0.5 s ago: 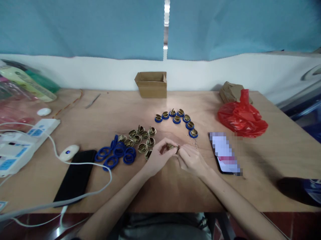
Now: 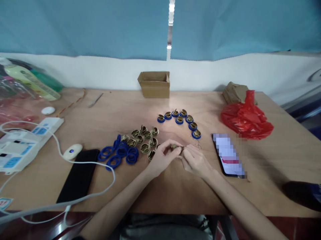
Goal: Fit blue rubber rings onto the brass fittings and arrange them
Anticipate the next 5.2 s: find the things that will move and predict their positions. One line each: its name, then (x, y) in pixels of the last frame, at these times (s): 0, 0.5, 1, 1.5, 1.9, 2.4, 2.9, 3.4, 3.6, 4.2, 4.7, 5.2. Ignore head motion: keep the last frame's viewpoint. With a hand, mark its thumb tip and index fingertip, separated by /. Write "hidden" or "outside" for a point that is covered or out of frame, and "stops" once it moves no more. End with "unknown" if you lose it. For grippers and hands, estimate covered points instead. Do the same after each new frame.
brass fitting: (176, 148) (178, 149) (177, 150) (177, 146) (178, 149) (178, 149) (179, 152) (175, 149) (176, 150) (206, 133) (202, 130) (204, 129)
left hand: (181, 148)/(181, 148) (179, 146)/(180, 146) (178, 145)/(179, 145) (176, 143)/(175, 142) (175, 144)/(176, 145) (176, 145)/(176, 146) (179, 147)/(180, 147) (181, 152)/(177, 141) (178, 155)/(180, 143) (183, 159)/(185, 162) (182, 158)/(183, 160) (187, 164)/(189, 164)
right hand: (182, 152)/(182, 161) (180, 155)/(179, 160) (179, 157)/(177, 158) (181, 151)/(182, 146) (185, 145)/(187, 143) (183, 147)/(185, 145) (179, 149)/(178, 150) (184, 145)/(185, 143) (179, 152)/(179, 152) (209, 130)/(209, 133) (203, 130)/(199, 129) (186, 143)/(182, 141)

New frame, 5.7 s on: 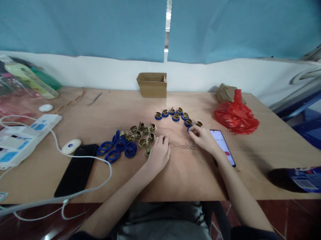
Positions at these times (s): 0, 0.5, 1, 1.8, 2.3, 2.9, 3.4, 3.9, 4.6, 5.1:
brass fitting: (165, 143) (172, 144) (172, 144) (170, 142) (170, 141) (170, 141) (169, 140) (170, 141) stops
left hand: (168, 145)/(169, 143) (168, 148)/(176, 144) (168, 148)/(175, 142) (174, 142)/(174, 139) (175, 141)/(173, 139) (174, 139)/(173, 138) (173, 139)/(172, 137) (174, 139)/(172, 138) stops
right hand: (190, 132)/(189, 134) (189, 136)/(185, 131) (190, 136)/(186, 132) (187, 136)/(183, 135) (188, 135)/(186, 134) (184, 138)/(182, 136) (183, 142)/(180, 143) (178, 141)/(183, 140) (178, 144)/(180, 141) (177, 144)/(180, 141)

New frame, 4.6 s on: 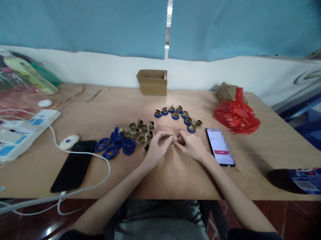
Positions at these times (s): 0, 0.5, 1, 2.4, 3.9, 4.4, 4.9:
right hand: (176, 142)/(179, 140) (176, 142)/(179, 140) (176, 143)/(180, 140) (180, 131)/(184, 139) (170, 147)/(171, 149) (168, 149)/(170, 154) (169, 148)/(172, 156)

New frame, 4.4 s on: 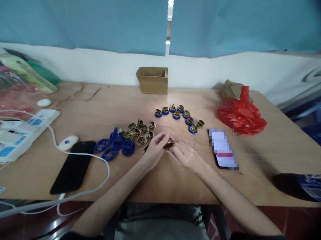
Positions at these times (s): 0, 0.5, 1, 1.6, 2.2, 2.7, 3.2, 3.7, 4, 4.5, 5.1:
brass fitting: (169, 145) (170, 144) (169, 145) (169, 148) (170, 152) (171, 153) (168, 141) (172, 144) (170, 143) (173, 122) (173, 122)
left hand: (171, 135)/(171, 140) (171, 134)/(171, 141) (172, 135)/(171, 141) (174, 135)/(170, 143) (176, 141)/(174, 146) (175, 142)/(173, 145) (175, 141)/(170, 138) (173, 147)/(178, 136) (169, 146)/(170, 137) (171, 148)/(175, 133) (170, 149)/(173, 147)
right hand: (169, 151)/(171, 156) (170, 150)/(173, 158) (170, 150)/(171, 157) (171, 146)/(172, 144) (170, 149)/(174, 145) (171, 150)/(174, 146) (182, 136)/(184, 136) (182, 136)/(183, 137) (173, 145)/(173, 140) (179, 141)/(178, 139) (178, 140)/(176, 142)

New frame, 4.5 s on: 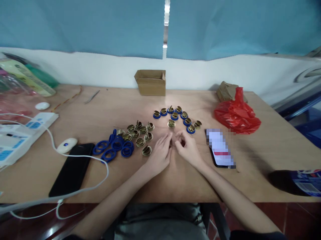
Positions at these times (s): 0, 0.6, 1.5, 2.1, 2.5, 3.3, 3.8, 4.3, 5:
brass fitting: (172, 123) (172, 123) (171, 123) (171, 126) (176, 141) (171, 139) (171, 141) stops
blue rubber ring: (127, 149) (127, 149) (127, 150) (130, 151) (170, 139) stops
left hand: (170, 148)/(174, 134) (168, 149)/(172, 147) (132, 154)/(128, 147) (136, 156)/(129, 147) (171, 144)/(170, 134) (169, 143)/(171, 133) (168, 142)/(170, 135) stops
right hand: (177, 141)/(176, 139) (176, 140)/(174, 143) (174, 128)/(173, 119) (170, 129)/(169, 125) (172, 144)/(172, 135) (176, 141)/(172, 134) (175, 142)/(172, 136) (172, 146)/(171, 137) (172, 147)/(171, 137)

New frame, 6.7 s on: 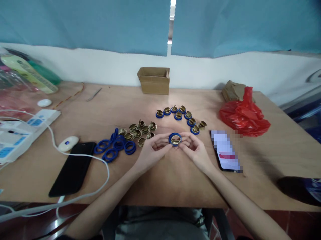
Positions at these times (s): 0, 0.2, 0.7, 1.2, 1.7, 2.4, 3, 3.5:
brass fitting: (176, 141) (175, 142) (175, 146) (175, 145) (172, 144) (179, 153) (174, 148) (174, 148)
blue rubber ring: (175, 139) (174, 139) (175, 140) (175, 141) (172, 146) (178, 155) (174, 150) (174, 150)
left hand: (174, 146)/(173, 135) (173, 146)/(171, 136) (172, 141)/(173, 142) (173, 144)/(173, 142) (176, 151)/(172, 141) (181, 161)/(181, 151) (177, 154)/(176, 147) (177, 154)/(175, 146)
right hand: (179, 144)/(179, 136) (178, 144)/(178, 137) (180, 142)/(178, 141) (180, 143)/(178, 142) (193, 132)/(192, 133) (187, 143)/(186, 145) (184, 142)/(187, 142) (180, 145)/(184, 143)

